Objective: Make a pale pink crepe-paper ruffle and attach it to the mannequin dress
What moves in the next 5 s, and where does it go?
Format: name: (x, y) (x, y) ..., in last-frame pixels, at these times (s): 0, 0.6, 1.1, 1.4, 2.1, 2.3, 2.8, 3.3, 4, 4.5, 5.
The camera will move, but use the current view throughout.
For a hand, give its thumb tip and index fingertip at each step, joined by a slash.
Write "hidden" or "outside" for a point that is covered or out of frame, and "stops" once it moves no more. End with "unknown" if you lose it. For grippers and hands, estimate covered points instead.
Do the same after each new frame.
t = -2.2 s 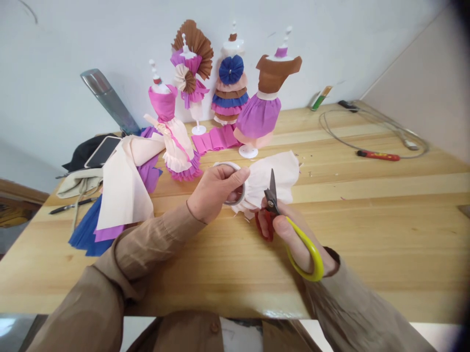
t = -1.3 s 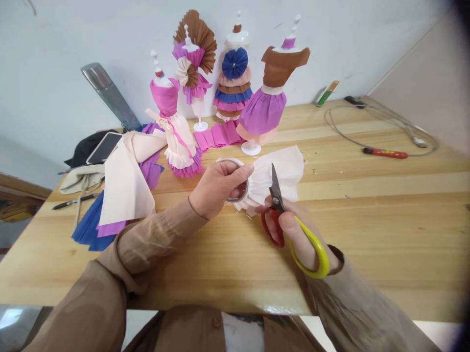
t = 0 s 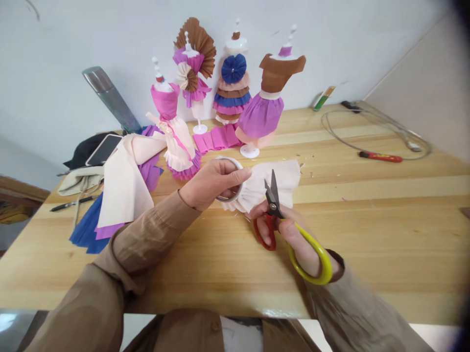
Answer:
roll of white tape: (228, 179) (226, 176) (232, 181) (233, 183) (234, 185) (235, 185) (235, 185) (234, 185) (230, 184) stops
pale pink crepe-paper ruffle: (251, 190) (250, 186) (251, 197) (251, 199) (252, 201) (252, 202) (252, 202) (253, 200) (254, 186) stops
flat pale pink crepe-paper strip: (287, 180) (282, 168) (292, 186) (293, 191) (292, 196) (293, 196) (294, 195) (293, 189) (342, 242) stops
left hand: (268, 168)/(233, 185) (261, 158)/(232, 179) (276, 178)/(237, 192) (278, 182)/(237, 195) (279, 184)/(238, 196) (279, 186)/(239, 197) (280, 185)/(238, 195) (279, 184)/(237, 195) (250, 160)/(242, 178) (247, 163)/(248, 177) (250, 163)/(248, 178)
right hand: (282, 220)/(255, 218) (277, 222)/(251, 211) (282, 219)/(256, 219) (280, 220)/(256, 222) (278, 219)/(263, 226) (279, 218)/(266, 229) stops

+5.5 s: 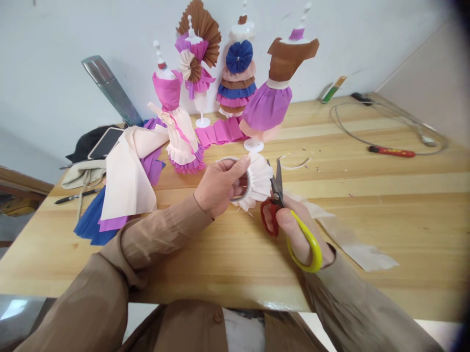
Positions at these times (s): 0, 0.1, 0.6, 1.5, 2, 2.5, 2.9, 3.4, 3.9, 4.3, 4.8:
scissors with red and yellow handles: (282, 208) (282, 208) (282, 208) (289, 205) (296, 203) (290, 207) (283, 228) (272, 219) (282, 221) (292, 219) (285, 210)
roll of white tape: (234, 179) (234, 179) (235, 180) (231, 175) (230, 170) (216, 180) (209, 191) (214, 205) (215, 199) (219, 202) (220, 195)
pale pink crepe-paper ruffle: (259, 180) (259, 180) (259, 181) (254, 176) (255, 171) (239, 184) (233, 190) (230, 193) (239, 193) (240, 197) (236, 197)
left hand: (248, 158)/(250, 172) (249, 158)/(250, 172) (250, 158)/(252, 172) (245, 150)/(249, 164) (244, 140)/(253, 152) (226, 141)/(238, 156) (210, 158)/(225, 169) (212, 163)/(227, 176) (235, 197)/(238, 183) (232, 201)/(243, 176) (216, 160)/(247, 180)
right hand: (279, 209)/(269, 221) (278, 209)/(269, 221) (278, 210)/(270, 228) (286, 200)/(257, 201) (282, 196)/(265, 196) (269, 199)/(265, 193) (257, 219)/(253, 204) (239, 216)/(249, 206) (251, 223)/(256, 213) (262, 219)/(259, 203) (259, 208)/(264, 200)

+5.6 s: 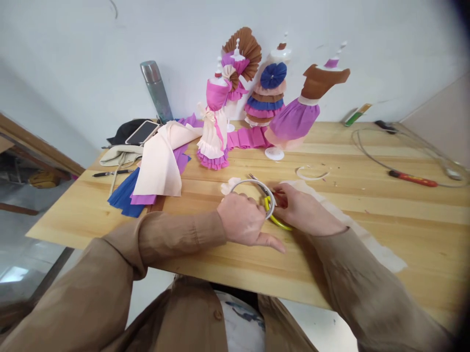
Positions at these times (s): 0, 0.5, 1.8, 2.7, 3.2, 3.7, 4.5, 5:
roll of white tape: (253, 197) (253, 204) (268, 210) (279, 205) (278, 206) (275, 211) (284, 218) (280, 194)
pale pink crepe-paper ruffle: (231, 187) (231, 194) (250, 223) (263, 218) (263, 217) (263, 227) (270, 242) (274, 214)
left hand: (290, 254)/(252, 217) (293, 255)/(259, 221) (256, 196)/(258, 199) (255, 193)/(249, 191) (247, 189)/(255, 186) (253, 202)/(255, 197) (252, 222)/(243, 219) (255, 199)/(246, 200)
right hand: (270, 207)/(268, 192) (269, 188)/(261, 191) (264, 196)/(256, 194) (270, 191)/(267, 193) (269, 192)/(265, 195) (266, 195)/(263, 198) (276, 187)/(263, 192) (304, 188)/(285, 194)

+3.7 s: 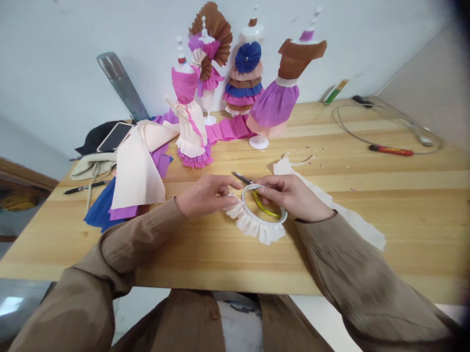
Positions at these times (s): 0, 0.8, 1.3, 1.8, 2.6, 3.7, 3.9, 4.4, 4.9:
roll of white tape: (264, 205) (271, 218) (264, 190) (264, 188) (263, 184) (230, 210) (228, 208) (223, 210) (227, 201)
pale pink crepe-paper ruffle: (253, 225) (258, 248) (261, 213) (252, 185) (264, 199) (236, 235) (232, 231) (226, 230) (227, 220)
mannequin in magenta and pale pink dress: (189, 113) (189, 113) (189, 113) (189, 113) (189, 113) (189, 113) (183, 128) (190, 128) (190, 126)
left hand: (239, 201)/(241, 194) (238, 228)/(228, 225) (237, 201)/(230, 202) (225, 180)/(222, 181) (236, 193)/(228, 196) (213, 224)/(210, 224) (210, 221)/(209, 222) (205, 222)/(204, 222) (211, 211)/(207, 211)
right hand: (253, 190)/(250, 193) (261, 182)/(250, 187) (289, 181)/(271, 188) unknown

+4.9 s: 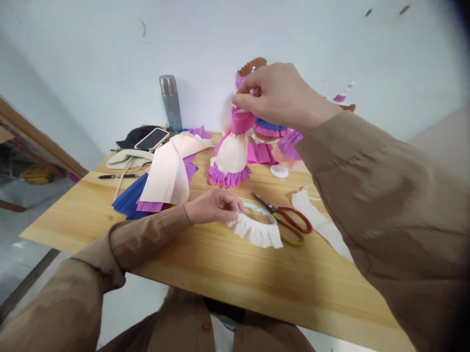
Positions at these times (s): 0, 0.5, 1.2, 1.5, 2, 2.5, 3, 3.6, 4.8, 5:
roll of white tape: (257, 214) (270, 222) (278, 207) (280, 205) (279, 197) (274, 200) (278, 195) (260, 208) (262, 219) (260, 223)
pale pink crepe-paper ruffle: (255, 232) (270, 246) (278, 222) (278, 219) (273, 214) (272, 216) (263, 209) (252, 220) (259, 241) (258, 246)
left hand: (240, 220)/(235, 220) (250, 233)/(242, 233) (248, 213)/(240, 212) (249, 214)/(241, 214) (246, 208)/(239, 210) (246, 206)/(239, 208) (234, 197)/(235, 198) (225, 196)/(225, 198) (236, 220)/(233, 217) (238, 225)/(233, 223)
right hand: (234, 97)/(238, 107) (294, 210)/(281, 212) (303, 205)/(296, 221) (304, 208)/(295, 219) (296, 209)/(289, 215) (297, 209)/(290, 215) (290, 211)/(282, 212) (275, 221)/(268, 225) (285, 234)/(275, 237) (284, 238)/(274, 241)

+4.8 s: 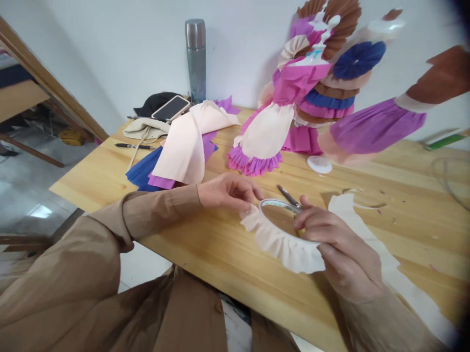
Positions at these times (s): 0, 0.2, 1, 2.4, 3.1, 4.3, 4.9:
roll of white tape: (289, 221) (285, 225) (306, 218) (285, 197) (284, 195) (293, 201) (311, 175)
pale pink crepe-paper ruffle: (280, 245) (277, 250) (304, 247) (274, 207) (270, 210) (258, 185) (250, 165)
left hand: (253, 215)/(250, 211) (256, 222)/(249, 217) (264, 220)/(258, 220) (268, 197)/(270, 196) (276, 201)/(271, 194) (243, 164)/(236, 161) (231, 150)/(232, 149)
right hand: (317, 245)/(302, 246) (315, 249)/(300, 250) (356, 227)/(316, 197) (283, 205)/(285, 220) (279, 206)/(278, 219) (297, 201)/(291, 213) (290, 186)/(291, 195)

